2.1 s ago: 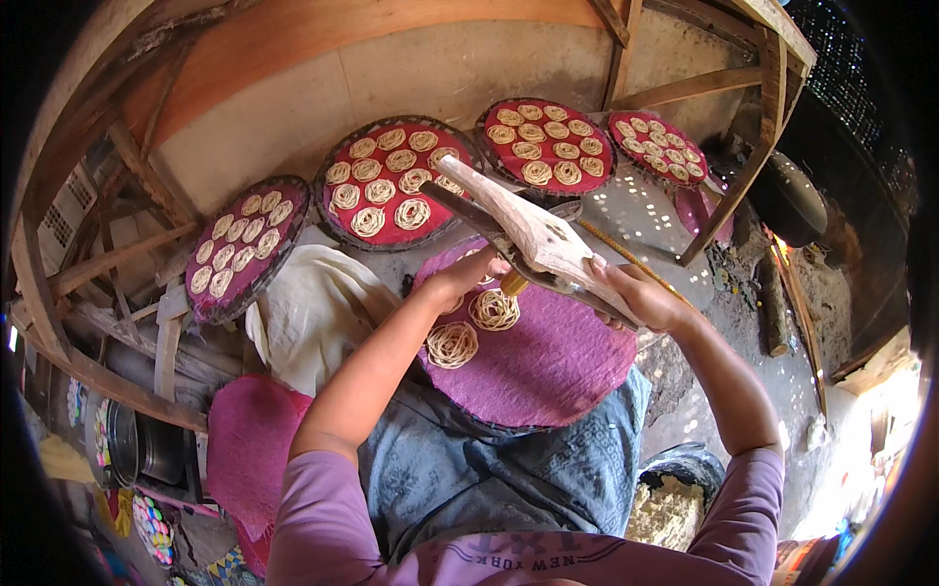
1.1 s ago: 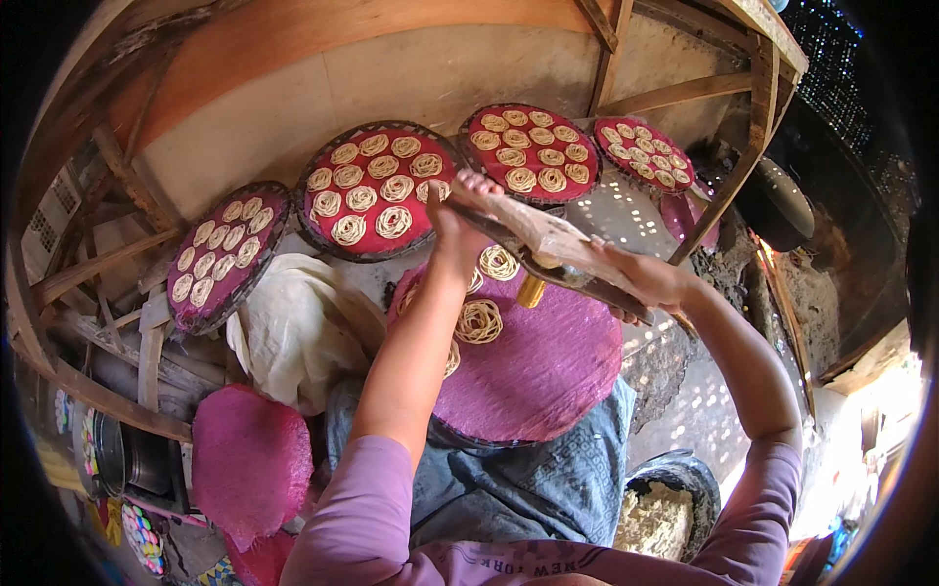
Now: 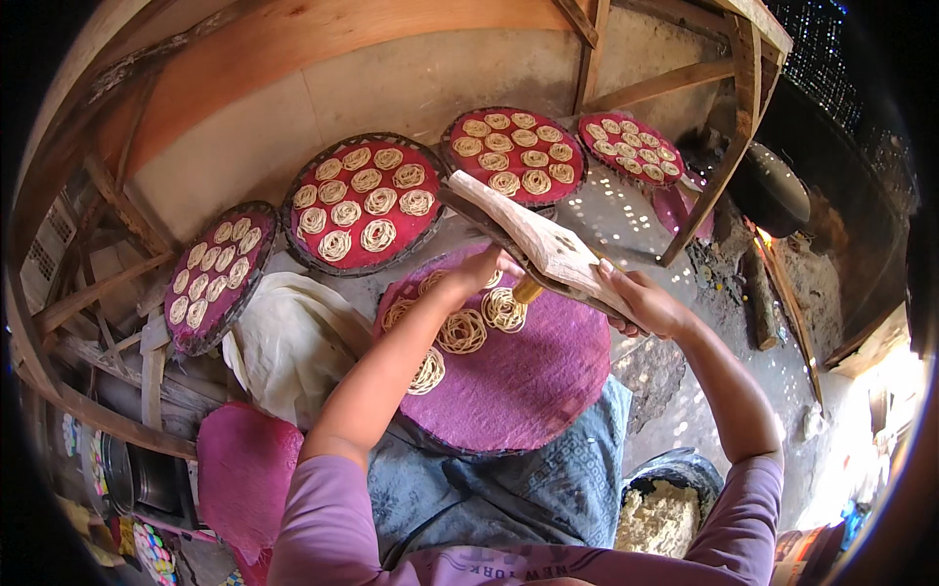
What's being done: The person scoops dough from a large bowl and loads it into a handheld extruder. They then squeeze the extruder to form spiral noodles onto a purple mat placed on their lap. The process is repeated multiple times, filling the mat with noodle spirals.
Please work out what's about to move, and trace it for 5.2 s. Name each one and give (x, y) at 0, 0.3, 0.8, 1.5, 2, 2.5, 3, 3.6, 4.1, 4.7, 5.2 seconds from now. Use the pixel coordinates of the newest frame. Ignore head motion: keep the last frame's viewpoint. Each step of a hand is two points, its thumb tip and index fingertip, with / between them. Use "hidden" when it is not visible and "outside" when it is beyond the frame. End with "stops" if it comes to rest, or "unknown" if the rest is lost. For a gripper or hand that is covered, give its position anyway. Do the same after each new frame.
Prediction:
dark wooden extruder body with brass barrel: (537, 277) (538, 275) (549, 252) (528, 240) (541, 255) (555, 247) (570, 237) (505, 442) (648, 499) (654, 474) (702, 384)
pale wooden extruder plunger: (559, 249) (560, 247) (573, 232) (538, 213) (547, 224) (572, 219) (591, 214) (520, 443) (672, 490) (689, 493) (678, 461)
left hand: (493, 213)/(507, 238) (512, 243)/(518, 269) (521, 267)/(511, 256) (422, 162)/(448, 169) (431, 158)/(450, 176) (523, 202)/(535, 228) (538, 240)/(524, 227) (555, 478)/(587, 461) (624, 526)/(622, 522) (675, 473)/(682, 448) (706, 409)/(712, 369)
right hand: (603, 265)/(597, 304) (606, 263)/(599, 307) (620, 253)/(606, 289) (575, 214)/(596, 267) (586, 224)/(604, 272) (611, 229)/(618, 275) (626, 225)/(626, 268) (591, 461)/(597, 434) (631, 530)/(650, 478) (730, 533)/(719, 518) outside

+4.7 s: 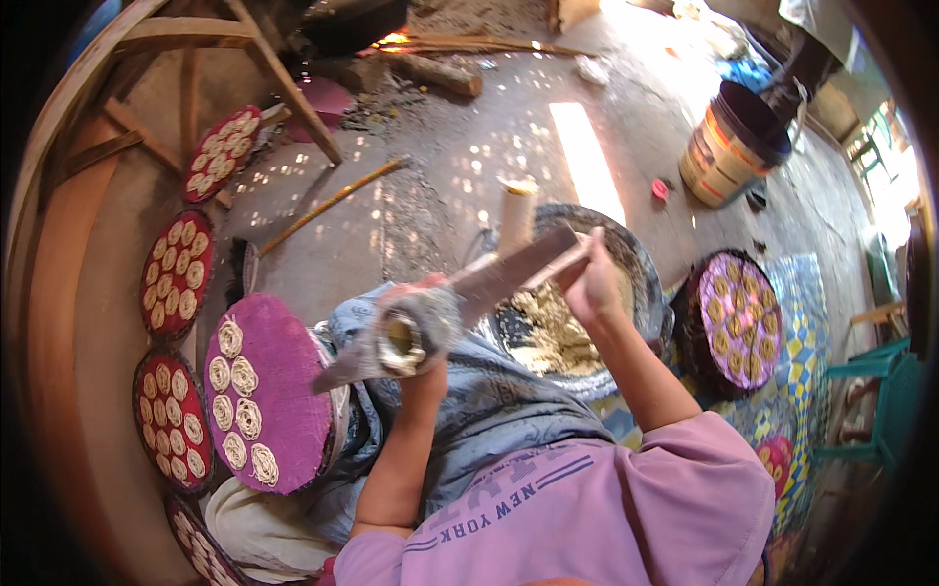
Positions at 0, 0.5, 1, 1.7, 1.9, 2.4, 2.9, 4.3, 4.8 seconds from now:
dark wooden extruder body with brass barrel: (411, 331) (295, 276) (407, 256) (503, 270) (476, 251) (462, 233) (416, 196) (356, 473) (246, 443)
pale wooden extruder plunger: (516, 264) (391, 313) (391, 288) (392, 262) (371, 261) (369, 259) hidden (325, 456) (218, 411)
dough-covered spatula: hidden (588, 358) (555, 365) (538, 277) (546, 276) (553, 260) (552, 304) hidden hidden
left hand: (423, 309)/(406, 286) (330, 275)/(300, 251) (437, 263)/(402, 226) (496, 263)/(488, 254) (477, 254)/(462, 243) (480, 228)/(463, 223) (440, 192)/(421, 182) (382, 478)/(332, 438) (173, 481)/(163, 450)
right hand: (604, 231)/(573, 238) (611, 365)/(611, 366) (572, 380)/(570, 378) (575, 295)/(566, 281) (602, 303)/(586, 276) (620, 286)/(610, 267) (591, 320)/(596, 318) (323, 462)/(362, 435) (224, 375)/(284, 392)

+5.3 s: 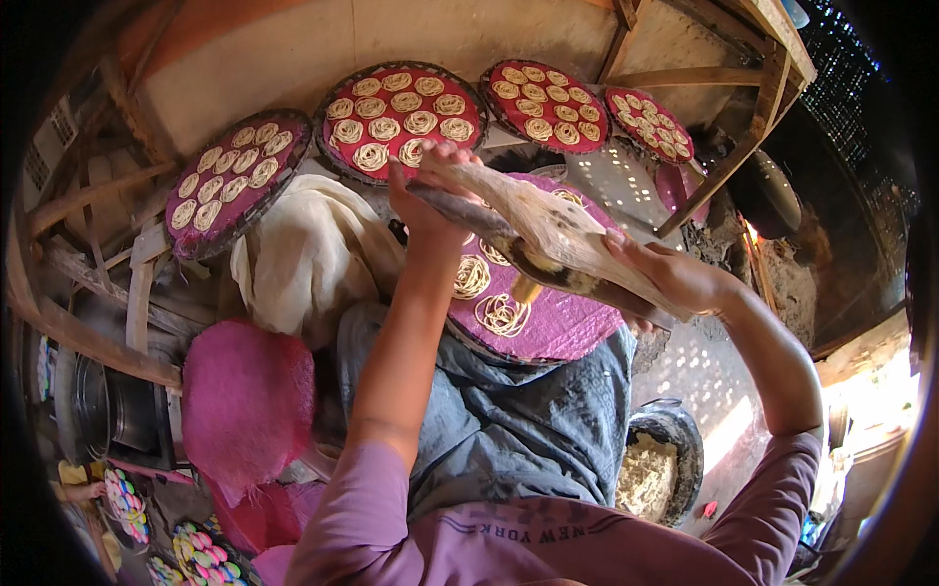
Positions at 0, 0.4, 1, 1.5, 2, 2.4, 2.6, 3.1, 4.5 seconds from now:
dark wooden extruder body with brass barrel: (538, 268) (544, 284) (555, 286) (580, 270) (579, 244) (554, 247) (577, 241) (583, 250) (585, 291)
pale wooden extruder plunger: (558, 227) (564, 249) (598, 270) (617, 262) (621, 219) (573, 215) (589, 208) (606, 225) (605, 264)
left hand: (380, 155)/(418, 145) (398, 166)/(437, 163) (513, 253)/(514, 263) (516, 297)/(508, 269) (459, 101)/(528, 97) (454, 145)/(467, 137) (454, 136)/(479, 132) (530, 148)/(545, 148) (456, 168)/(502, 174)
right hand: (610, 237)/(594, 296) (617, 262)/(616, 328) (640, 299)/(606, 332) (651, 292)/(620, 322) (657, 245)/(629, 295) (619, 228)/(612, 282) (631, 222)/(627, 266) (644, 243)/(631, 281) (644, 273)/(631, 326)

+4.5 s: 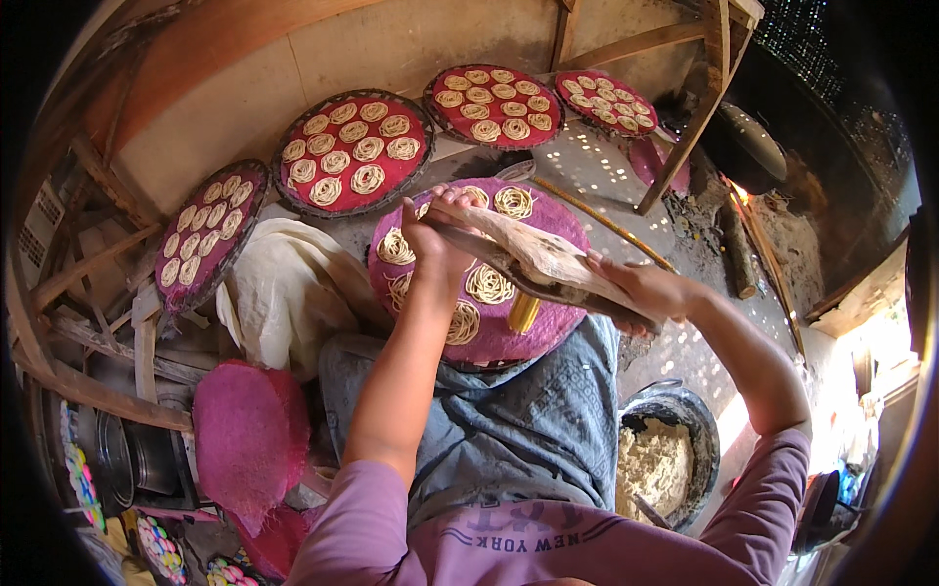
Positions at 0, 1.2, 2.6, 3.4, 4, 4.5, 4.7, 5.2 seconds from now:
dark wooden extruder body with brass barrel: (533, 287) (558, 297) (629, 265) (626, 264) (632, 267) (632, 264) (644, 268) (657, 269)
pale wooden extruder plunger: (550, 256) (586, 275) (656, 256) (656, 254) (660, 257) (661, 253) (671, 255) (685, 257)
left hand: (392, 189)/(431, 187) (524, 253)/(539, 276) (368, 287)/(381, 271) (372, 297)/(382, 279) (357, 288)/(362, 265) (480, 380)/(480, 375) (411, 363)/(416, 351) (372, 286)/(381, 270)
right hand: (591, 259)/(592, 316) (630, 293)/(626, 331) (684, 298)/(661, 313) (679, 297)/(646, 313) (684, 303)/(645, 319) (682, 301)/(638, 320) (689, 304)/(646, 323) (701, 308)/(659, 323)

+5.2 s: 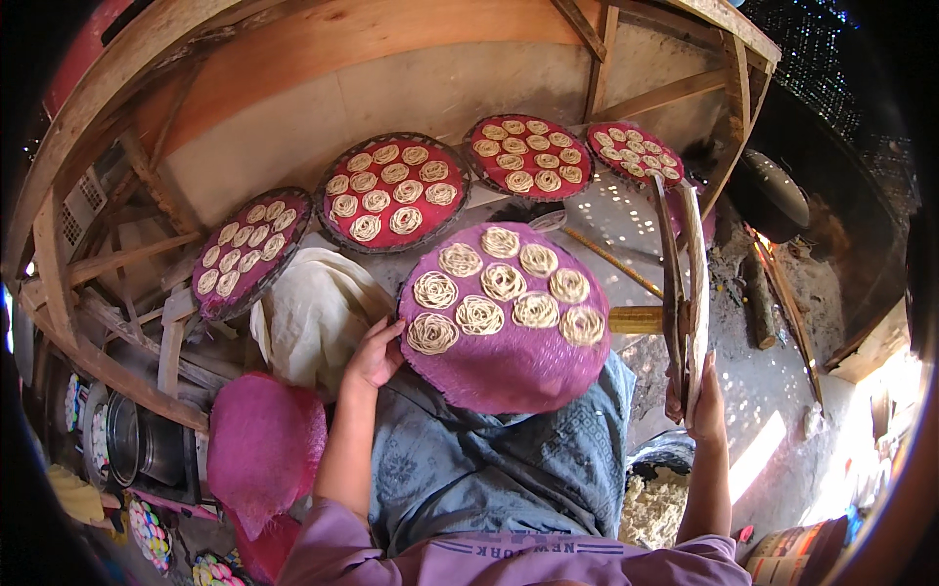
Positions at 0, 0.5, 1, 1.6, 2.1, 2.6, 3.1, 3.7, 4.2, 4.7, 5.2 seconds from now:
dark wooden extruder body with brass barrel: (671, 319) (577, 332) (572, 472) (656, 488) (656, 465) (688, 384) (673, 383) (673, 385) (696, 369) (670, 360) (681, 364)
pale wooden extruder plunger: (698, 308) (608, 316) (585, 459) (701, 508) (663, 511) (681, 456) (668, 457) (670, 461) (694, 440) (674, 433) (686, 434)
dough-covered spatula: hidden hidden hidden (654, 566) (654, 566) (607, 547) (623, 534) (677, 509) (633, 503) (610, 525) (602, 505)
left hand: (402, 320)/(413, 307) (446, 293)/(430, 257) (584, 490)/(606, 473) (635, 489)/(635, 482) (670, 481)/(687, 449) (700, 405)/(700, 397) (684, 402)/(683, 398) (686, 404)/(683, 397) (709, 392)/(708, 378) (684, 384)/(689, 367) (696, 386)/(697, 376)
right hand: (712, 358)/(670, 371) (641, 358)/(611, 392) (623, 446)/(609, 443) (741, 421)/(742, 410) (694, 530)/(689, 521) (607, 553)/(612, 557) (611, 556)/(617, 556) (663, 546)/(674, 539) (628, 524)/(629, 526) (614, 548)/(611, 547) (594, 525)/(588, 527)

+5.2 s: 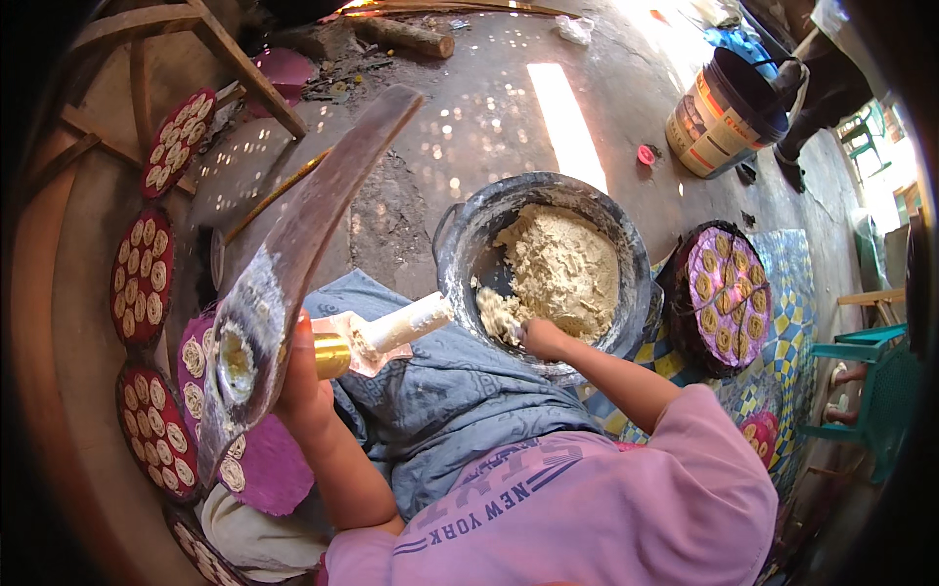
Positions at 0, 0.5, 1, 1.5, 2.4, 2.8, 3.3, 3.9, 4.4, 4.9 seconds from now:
dark wooden extruder body with brass barrel: (244, 356) (261, 358) (273, 349) (275, 345) (266, 372) (262, 371) (265, 369) (269, 345) (269, 348) (278, 346)
dough-covered spatula: (508, 321) (546, 344) (517, 328) (503, 308) (513, 264) (544, 346) (542, 339) (555, 330) (541, 345) (505, 290)
left hand: (292, 318)/(280, 312) (299, 320)/(281, 308) (302, 317)/(277, 306) (329, 317)/(272, 294) (307, 337)/(281, 323) (307, 331)/(280, 316) (305, 327)/(282, 312) (327, 314)/(261, 289) (331, 318)/(259, 292) (343, 311)/(283, 293)
right hand: (526, 339)/(528, 342) (574, 356)/(573, 353) (546, 342)/(546, 341) (533, 329)/(533, 329) (530, 279)/(530, 280) (572, 356)/(575, 354) (562, 344)/(565, 346) (580, 343)/(579, 342) (562, 357)/(564, 358) (530, 316)/(530, 315)

